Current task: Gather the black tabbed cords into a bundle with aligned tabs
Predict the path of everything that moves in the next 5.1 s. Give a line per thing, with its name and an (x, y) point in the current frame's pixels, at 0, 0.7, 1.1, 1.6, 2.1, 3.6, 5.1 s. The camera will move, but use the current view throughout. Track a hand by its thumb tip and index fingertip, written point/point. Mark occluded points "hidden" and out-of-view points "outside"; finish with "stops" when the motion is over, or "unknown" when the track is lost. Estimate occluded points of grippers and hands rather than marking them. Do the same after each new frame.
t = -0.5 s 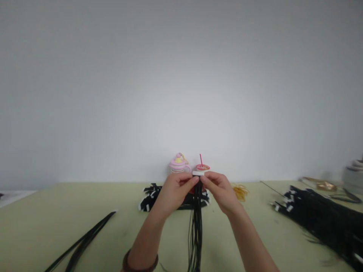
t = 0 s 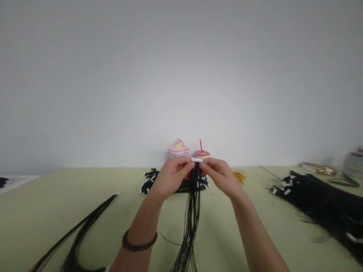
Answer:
black wire harness with white connectors: (195, 185) (196, 172) (195, 179) (220, 164) (254, 161) (195, 161) (193, 180)
left hand: (198, 164)/(199, 171) (192, 163)/(190, 156) (197, 170)/(196, 166) (195, 174)/(192, 179) (185, 170)/(179, 180) (191, 162)/(193, 167) (206, 182)/(196, 193)
right hand: (200, 166)/(201, 174) (200, 163)/(195, 161) (199, 165)/(196, 165) (230, 151)/(229, 151) (262, 147)/(261, 146) (199, 173)/(197, 177) unknown

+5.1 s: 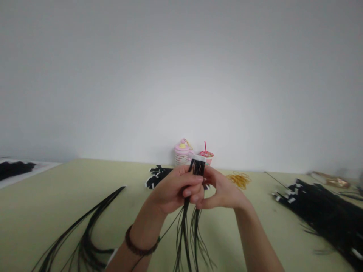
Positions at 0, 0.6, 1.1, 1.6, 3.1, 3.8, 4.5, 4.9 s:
black wire harness with white connectors: (195, 178) (193, 182) (189, 180) (190, 179) (204, 184) (202, 187) (181, 163) (167, 165)
left hand: (206, 180)/(197, 189) (197, 180)/(182, 184) (192, 182)/(181, 186) (190, 183)/(180, 185) (206, 184)/(207, 185) (204, 184)/(201, 180) (170, 166)/(161, 170) (164, 149)/(169, 149)

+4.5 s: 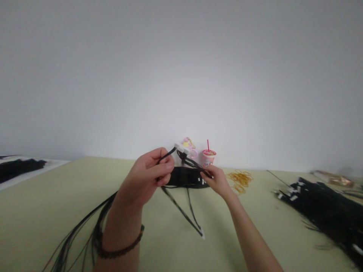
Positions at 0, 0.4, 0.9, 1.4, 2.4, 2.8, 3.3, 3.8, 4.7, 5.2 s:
black wire harness with white connectors: (186, 161) (174, 163) (148, 166) (169, 180) (207, 176) (206, 179) (206, 179) (207, 182) (205, 188) (202, 191)
left hand: (178, 164)/(170, 167) (171, 148)/(176, 148) (139, 145)/(140, 143) (170, 155)/(174, 160) (193, 179)/(188, 184) (179, 152)/(174, 169) (191, 171)/(188, 176) (201, 172)/(203, 178) (202, 178)/(206, 170) (211, 185)/(211, 177)
right hand: (198, 174)/(198, 170) (183, 205)/(183, 179) (166, 233)/(164, 188) (221, 164)/(214, 165) (221, 156)/(217, 159) (215, 159)/(210, 163) (216, 158)/(212, 160) (215, 158)/(211, 160) (206, 162)/(205, 170) (206, 165)/(202, 171)

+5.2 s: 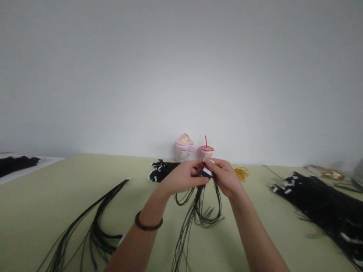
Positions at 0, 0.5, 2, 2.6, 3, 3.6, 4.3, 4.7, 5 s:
black wire harness with white connectors: (201, 187) (194, 183) (186, 179) (191, 179) (192, 183) (189, 184) (188, 184) (189, 184) (188, 181)
left hand: (210, 180)/(210, 173) (204, 170)/(200, 155) (192, 162)/(194, 157) (192, 165)/(191, 168) (196, 167)/(197, 169) (199, 165)/(200, 169) (195, 166)/(192, 173) (195, 164)/(193, 171) (194, 160)/(194, 166)
right hand: (206, 160)/(201, 166) (211, 160)/(207, 155) (204, 177)/(206, 173) (201, 178)/(203, 164) (200, 163)/(197, 156) (200, 165)/(197, 161) (217, 185)/(218, 185) (219, 192)/(213, 179) (204, 189)/(212, 168)

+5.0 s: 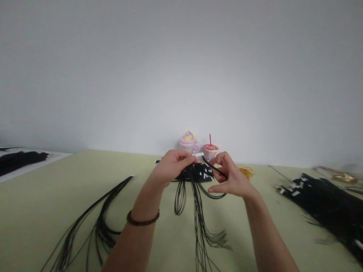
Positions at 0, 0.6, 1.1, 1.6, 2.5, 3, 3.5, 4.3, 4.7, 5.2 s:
black wire harness with white connectors: (192, 180) (188, 179) (191, 175) (190, 176) (190, 176) (190, 175) (190, 175) (191, 175) (187, 173) (188, 173)
left hand: (199, 158)/(198, 164) (198, 158)/(198, 164) (192, 151)/(194, 154) (193, 154)/(195, 155) (196, 156)/(198, 160) (194, 154)/(196, 157) (194, 154)/(197, 157) (195, 156)/(197, 158) (190, 153)/(191, 155) (187, 152)/(189, 153)
right hand: (209, 189)/(218, 167) (217, 183)/(217, 178) (214, 172)/(213, 168) (194, 172)/(193, 178) (196, 170)/(196, 178) (199, 168)/(195, 171) (195, 170)/(194, 172) (200, 177)/(198, 172) (249, 179)/(246, 179) (328, 163)/(325, 161)

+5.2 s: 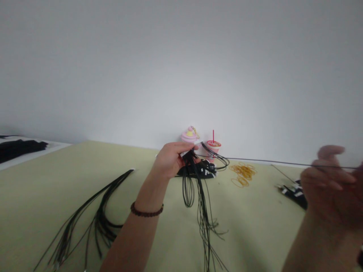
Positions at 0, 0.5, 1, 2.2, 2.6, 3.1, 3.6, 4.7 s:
black wire harness with white connectors: (195, 169) (196, 169) (196, 169) (196, 170) (199, 173) (197, 171) (187, 172) (200, 173)
left hand: (194, 146)/(196, 148) (198, 146)/(198, 148) (200, 147)/(201, 152) (199, 148)/(201, 152) (206, 153)/(208, 159) (201, 150)/(204, 154) (191, 148)/(195, 150) (206, 150)/(209, 152)
right hand: outside (217, 165)/(219, 172) (210, 163)/(210, 170) (211, 163)/(209, 167) (212, 162)/(208, 165) (211, 161)/(208, 161) (234, 160)/(238, 159) (204, 165)/(202, 168)

